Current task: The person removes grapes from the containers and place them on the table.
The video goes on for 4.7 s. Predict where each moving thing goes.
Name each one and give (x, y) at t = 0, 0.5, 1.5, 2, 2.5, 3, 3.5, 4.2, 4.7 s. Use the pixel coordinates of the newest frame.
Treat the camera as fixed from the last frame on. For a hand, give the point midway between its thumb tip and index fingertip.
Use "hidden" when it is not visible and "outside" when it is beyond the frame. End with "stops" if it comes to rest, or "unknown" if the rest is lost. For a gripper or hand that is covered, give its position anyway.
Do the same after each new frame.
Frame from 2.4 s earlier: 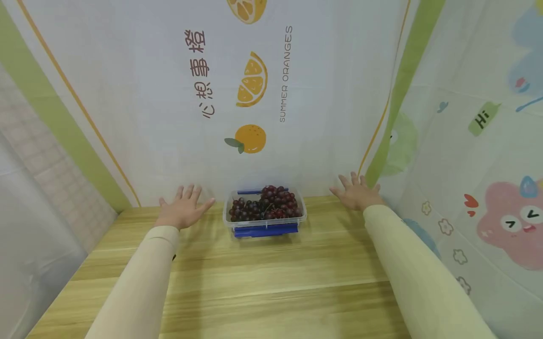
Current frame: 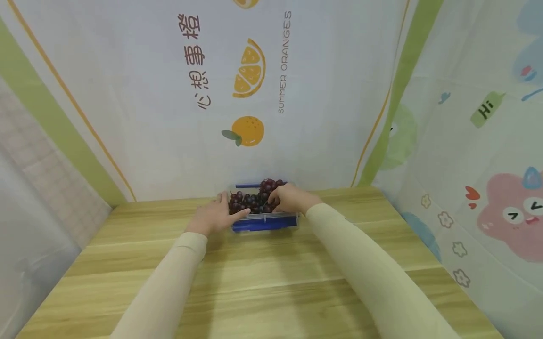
red grape bunch: (275, 208) (273, 209) (273, 209) (273, 207) (276, 201) (269, 188) (259, 181) (287, 172) (303, 167)
right hand: (267, 209) (267, 211) (269, 209) (269, 207) (270, 189) (264, 168) (261, 156) (291, 142) (306, 142)

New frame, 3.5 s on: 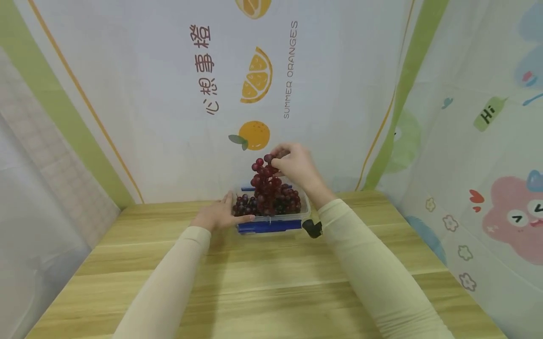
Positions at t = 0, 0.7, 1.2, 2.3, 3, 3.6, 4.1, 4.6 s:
red grape bunch: (267, 184) (296, 175) (310, 170) (327, 197) (320, 215) (319, 213) (322, 213) (321, 208)
right hand: (268, 159) (297, 146) (311, 146) (328, 178) (320, 200) (318, 215) (327, 209) (324, 197)

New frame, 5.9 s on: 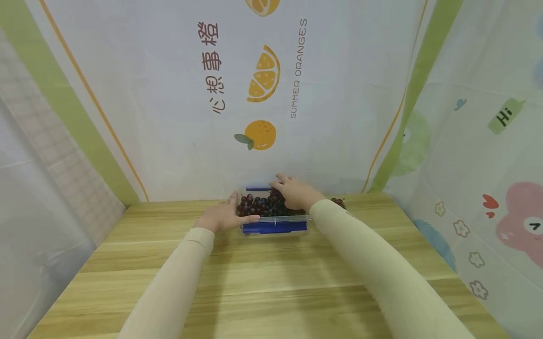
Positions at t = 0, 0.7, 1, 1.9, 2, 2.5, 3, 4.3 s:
elongated red grape bunch: (281, 199) (286, 201) (287, 201) (291, 190) (290, 187) (297, 175) (328, 167) (374, 199)
right hand: (274, 192) (280, 199) (281, 198) (281, 183) (280, 180) (290, 166) (322, 155) (368, 185)

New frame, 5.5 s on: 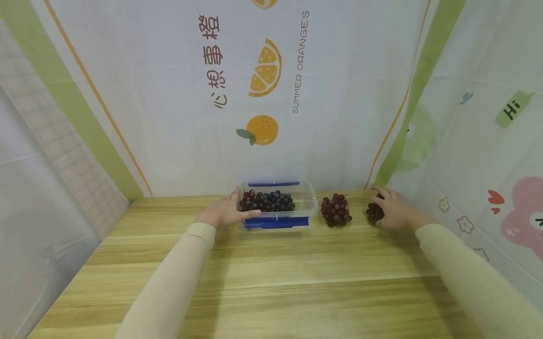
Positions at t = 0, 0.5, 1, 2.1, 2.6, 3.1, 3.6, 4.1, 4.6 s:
right hand: (368, 211) (378, 205) (381, 205) (381, 207) (380, 202) (373, 185) (342, 173) (301, 174) (278, 190)

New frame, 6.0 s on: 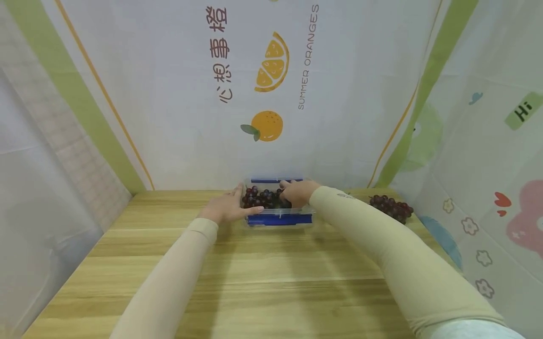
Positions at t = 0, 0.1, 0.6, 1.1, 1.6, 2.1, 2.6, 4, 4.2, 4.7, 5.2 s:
black grape bunch: (274, 199) (275, 199) (284, 200) (288, 203) (287, 203) (291, 201) (289, 188) (312, 177) (323, 191) (337, 228) (346, 248)
right hand: (284, 204) (287, 205) (282, 199) (286, 202) (286, 204) (285, 202) (284, 188) (311, 178) (321, 192) (333, 229) (339, 246)

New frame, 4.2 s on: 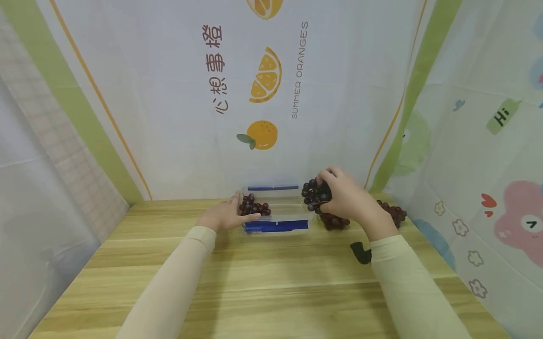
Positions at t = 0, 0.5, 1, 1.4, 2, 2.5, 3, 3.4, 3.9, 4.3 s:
black grape bunch: (316, 196) (332, 232) (341, 252) (341, 258) (338, 258) (341, 258) (343, 258) stops
right hand: (315, 197) (328, 234) (335, 251) (335, 255) (328, 254) (332, 249) (330, 242) (325, 225) (317, 206) (299, 202)

